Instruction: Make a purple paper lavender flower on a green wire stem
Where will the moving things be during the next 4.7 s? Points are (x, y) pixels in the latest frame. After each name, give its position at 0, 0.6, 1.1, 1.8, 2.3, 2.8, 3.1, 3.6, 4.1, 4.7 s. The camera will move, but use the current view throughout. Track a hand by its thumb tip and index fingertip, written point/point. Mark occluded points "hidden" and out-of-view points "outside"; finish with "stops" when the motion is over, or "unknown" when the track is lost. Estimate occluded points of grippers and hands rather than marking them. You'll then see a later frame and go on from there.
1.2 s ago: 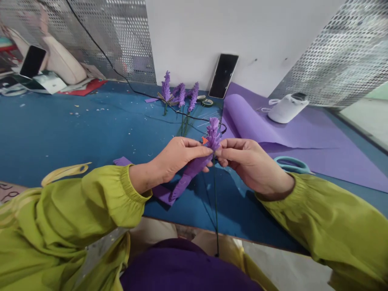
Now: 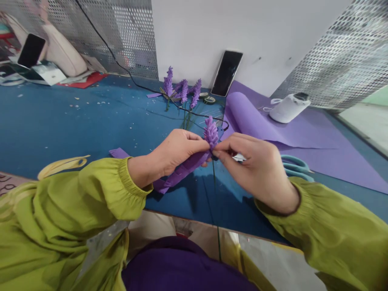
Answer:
left hand: (211, 147)/(209, 155) (214, 149)/(214, 157) (218, 147)/(215, 157) (225, 151)/(214, 158) (225, 150)/(217, 160) (221, 150)/(219, 164) (219, 150)/(216, 158) (222, 146)/(216, 158) (217, 149)/(211, 165) (219, 148)/(213, 154)
right hand: (220, 151)/(216, 157) (215, 152)/(219, 155) (218, 154)/(222, 156) (217, 156)/(222, 158) (214, 156)/(221, 159) (225, 151)/(225, 155) (227, 168)/(218, 172) (218, 154)/(220, 158) (215, 156)/(217, 158) (232, 139)/(226, 139)

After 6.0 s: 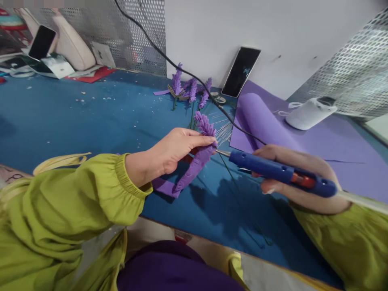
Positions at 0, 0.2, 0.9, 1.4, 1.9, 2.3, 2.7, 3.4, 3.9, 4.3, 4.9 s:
purple paper lavender flower with wire stem and trailing strip: (209, 137) (209, 136) (210, 136) (211, 136) (210, 136) (210, 136) (209, 137) (210, 137) (210, 136) (208, 134) (219, 134)
blue hot glue gun: (279, 172) (274, 172) (266, 184) (267, 178) (269, 185) (262, 192) (259, 193) (268, 185) (260, 194) (271, 160) (232, 163)
left hand: (221, 139)/(218, 145) (222, 137)/(218, 143) (223, 138)/(219, 143) (225, 138)/(219, 145) (224, 138)/(219, 144) (225, 138)/(219, 144) (223, 139)/(217, 145) (224, 139)/(218, 145) (223, 141)/(219, 145) (225, 138)/(219, 142) (234, 141)/(230, 145)
right hand: (254, 183)/(256, 169) (249, 184)/(256, 171) (243, 193)/(255, 182) (246, 188)/(261, 178) (245, 192)/(259, 183) (244, 197)/(255, 192) (240, 201)/(252, 190) (245, 192)/(260, 183) (244, 196)/(255, 193) (252, 168)/(258, 157) (249, 163)/(229, 148)

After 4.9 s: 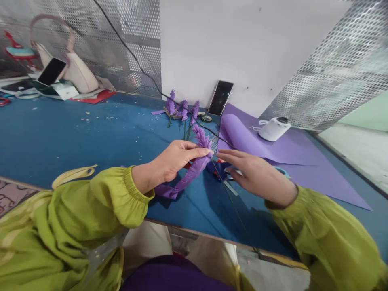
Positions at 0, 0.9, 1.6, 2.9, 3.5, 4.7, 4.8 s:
purple paper lavender flower with wire stem and trailing strip: (206, 146) (210, 149) (209, 154) (211, 156) (223, 148) (232, 149) (229, 151)
blue hot glue gun: (218, 168) (217, 153) stops
left hand: (215, 151)/(214, 154) (217, 150)/(215, 161) (215, 159)/(206, 167) (211, 160)/(198, 172) (219, 158)/(215, 170) unknown
right hand: (230, 167)/(215, 157) (214, 158)/(216, 162) (218, 165)/(217, 168) (212, 163)/(214, 166) (222, 155)/(229, 162) (234, 155)/(242, 162) (231, 157)/(238, 164)

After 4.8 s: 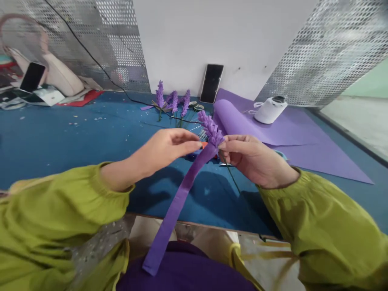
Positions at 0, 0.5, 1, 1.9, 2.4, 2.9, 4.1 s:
purple paper lavender flower with wire stem and trailing strip: (215, 139) (202, 147) (196, 147) (199, 148) stops
left hand: (199, 146)/(198, 150) (208, 154)/(203, 158) (205, 149)/(195, 159) (200, 152)/(189, 165) (204, 149)/(204, 160) (205, 151)/(194, 164) (204, 150)/(199, 163)
right hand: (217, 146)/(225, 152) (206, 152)/(210, 155) (208, 155)/(207, 162) (202, 154)/(207, 159) (205, 154)/(209, 157) (207, 156)/(207, 163) (205, 155)/(208, 158)

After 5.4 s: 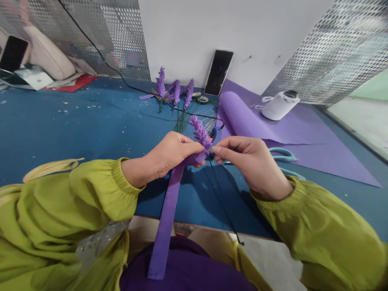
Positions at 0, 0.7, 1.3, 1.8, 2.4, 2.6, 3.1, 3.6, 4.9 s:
purple paper lavender flower with wire stem and trailing strip: (204, 144) (209, 141) (205, 143) (205, 145) (189, 129) (184, 128) (164, 130) stops
left hand: (205, 149)/(206, 160) (215, 146)/(213, 157) (211, 148)/(207, 155) (213, 151)/(207, 156) (194, 133)/(192, 137) (183, 134)/(182, 136) (163, 132)/(159, 134) (210, 159)/(212, 150) (212, 163)/(210, 168)
right hand: (211, 146)/(215, 155) (209, 151)/(216, 159) (215, 147)/(217, 149) (225, 145)/(224, 149) (217, 140)/(216, 142) (216, 141)/(215, 144) (214, 143)/(217, 149) (211, 151)/(220, 163) (207, 161)/(215, 171)

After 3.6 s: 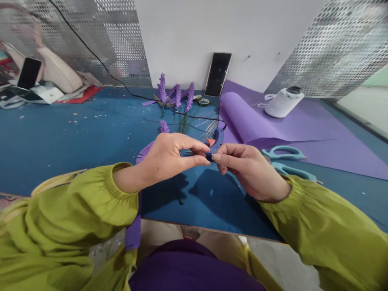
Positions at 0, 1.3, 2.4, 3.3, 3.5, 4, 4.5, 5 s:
purple paper lavender flower with wire stem and trailing strip: (164, 129) (164, 129) (164, 129) (164, 129) (164, 140) (172, 141) (192, 142) (178, 137)
left hand: (210, 162)/(212, 154) (212, 167)/(211, 171) (203, 148)/(193, 157) (155, 130)/(145, 139) (162, 143)/(155, 146) (176, 141)/(169, 144) (189, 126)/(187, 141) (190, 136)/(187, 143)
right hand: (210, 155)/(220, 165) (207, 165)/(216, 174) (210, 158)/(219, 167) (214, 150)/(221, 158) (212, 153)/(217, 160) (204, 162)/(204, 165) (214, 160)/(212, 160) (233, 138)/(216, 134)

